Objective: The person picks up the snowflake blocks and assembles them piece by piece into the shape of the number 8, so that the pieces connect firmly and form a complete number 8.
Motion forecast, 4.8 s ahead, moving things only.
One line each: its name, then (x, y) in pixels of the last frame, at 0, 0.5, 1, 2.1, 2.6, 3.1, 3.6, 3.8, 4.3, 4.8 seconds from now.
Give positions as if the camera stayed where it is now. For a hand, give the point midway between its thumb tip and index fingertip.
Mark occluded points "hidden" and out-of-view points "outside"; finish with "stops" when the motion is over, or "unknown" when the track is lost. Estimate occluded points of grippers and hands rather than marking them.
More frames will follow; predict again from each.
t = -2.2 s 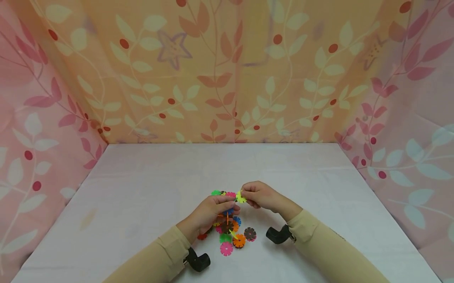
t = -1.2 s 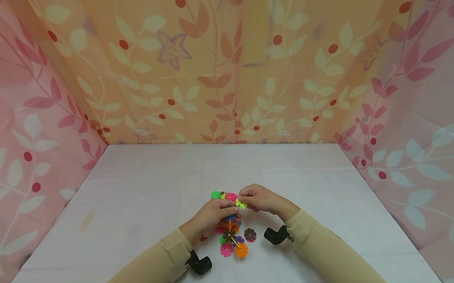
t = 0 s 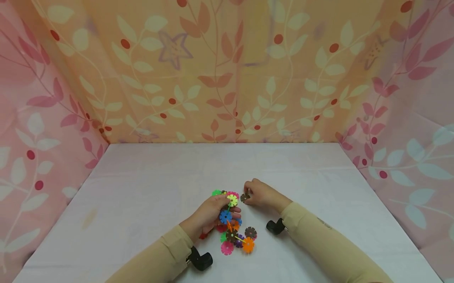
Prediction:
yellow snowflake block: (232, 200) (230, 197) (230, 200) (221, 205) (220, 204) (221, 203) (223, 201) (223, 202) (225, 204) (221, 204)
brown snowflake block: (245, 197) (237, 191) (238, 197) hidden hidden hidden hidden hidden hidden hidden
brown snowflake block: (250, 233) (250, 233) (250, 233) hidden (252, 231) (242, 188) (237, 194) stops
right hand: (245, 200) (236, 194) (234, 200) (251, 228) (255, 228) (242, 189) (237, 193) (236, 195) (234, 194) (232, 193)

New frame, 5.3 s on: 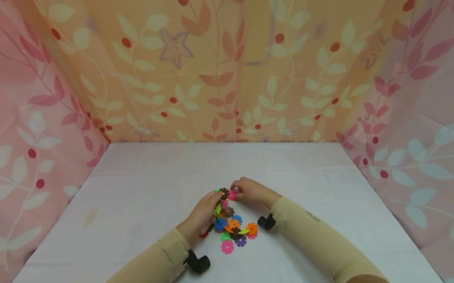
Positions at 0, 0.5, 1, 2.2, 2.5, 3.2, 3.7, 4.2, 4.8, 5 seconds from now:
multicolored snowflake block chain: (223, 224) (222, 227) (223, 228) (224, 231) stops
yellow snowflake block: (218, 209) (216, 213) (218, 213) (220, 216) (220, 217) (220, 221) (218, 220) (220, 219) (222, 216) (221, 214)
brown snowflake block: (224, 193) (223, 195) (223, 196) (225, 201) (225, 204) (224, 207) (222, 203) (226, 201) (228, 199) (229, 197)
dark pink snowflake block: (232, 195) (235, 192) (233, 192) (232, 194) (232, 194) (230, 198) (244, 202) stops
right hand: (232, 195) (231, 198) (231, 196) (230, 197) (230, 196) (230, 198) (243, 201) (234, 197) stops

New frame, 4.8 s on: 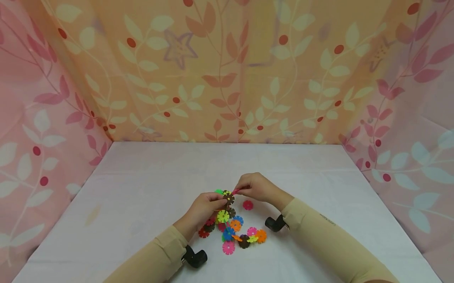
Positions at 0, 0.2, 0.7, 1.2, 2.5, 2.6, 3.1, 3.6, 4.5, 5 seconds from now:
yellow snowflake block: (223, 216) (223, 214) (221, 213) (222, 212) (226, 219) (227, 218) (223, 227) (223, 230) stops
pink snowflake block: (236, 191) (238, 192) (239, 194) (239, 193) (236, 196) (232, 194) (225, 202) (221, 202) (226, 204) (228, 205)
brown snowflake block: (231, 212) (231, 212) (231, 212) (231, 212) (231, 212) (231, 212) (231, 212) (230, 211) (232, 198) (232, 199)
right hand: (234, 196) (235, 196) (237, 198) (236, 196) (235, 199) (233, 199) (230, 208) (227, 217) (230, 199) (230, 201)

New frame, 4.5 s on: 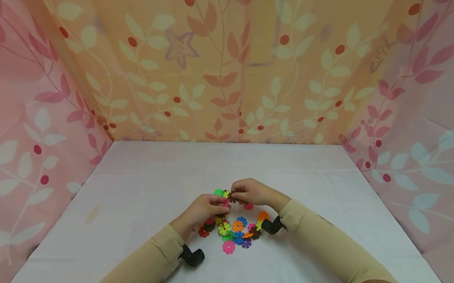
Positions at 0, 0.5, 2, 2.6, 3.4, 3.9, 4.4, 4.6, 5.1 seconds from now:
yellow snowflake block: (225, 229) (225, 230) (226, 232) (225, 232) (224, 233) stops
pink snowflake block: (226, 204) (228, 204) (232, 206) (232, 206) (225, 203) (216, 211) (216, 210) (216, 210) (220, 210)
brown snowflake block: (233, 197) (232, 198) (239, 200) (239, 202) (233, 197) (219, 204) (218, 203) (219, 203) (223, 202)
blue snowflake block: (242, 221) (242, 221) (242, 221) (242, 221) (242, 221) (242, 221) (241, 219) (242, 217) (233, 192)
left hand: (229, 206) (231, 208) (234, 210) (235, 211) (231, 207) (218, 207) (218, 205) (218, 205) (222, 203)
right hand: (231, 199) (231, 200) (237, 203) (237, 205) (231, 203) (238, 222) (240, 224) (242, 222) (232, 198)

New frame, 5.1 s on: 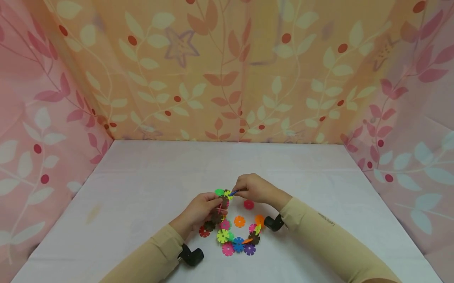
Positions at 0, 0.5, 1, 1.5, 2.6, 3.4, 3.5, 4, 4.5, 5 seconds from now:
multicolored snowflake block chain: (228, 240) (229, 239) (228, 238) (229, 239) (235, 236) (237, 240) stops
yellow snowflake block: (223, 236) (225, 235) (223, 234) (225, 236) (234, 236) (238, 242) stops
brown snowflake block: (216, 218) (218, 217) (216, 215) (218, 217) (225, 219) (224, 229) stops
pink snowflake block: (221, 210) (222, 209) (221, 207) (222, 208) (226, 208) (222, 221) stops
brown snowflake block: (223, 202) (226, 201) (225, 200) (226, 201) (229, 201) (221, 213) (221, 213) (222, 213) hidden hidden
blue snowflake block: (233, 193) (234, 194) (233, 194) (232, 197) (232, 195) (229, 199) (229, 199) stops

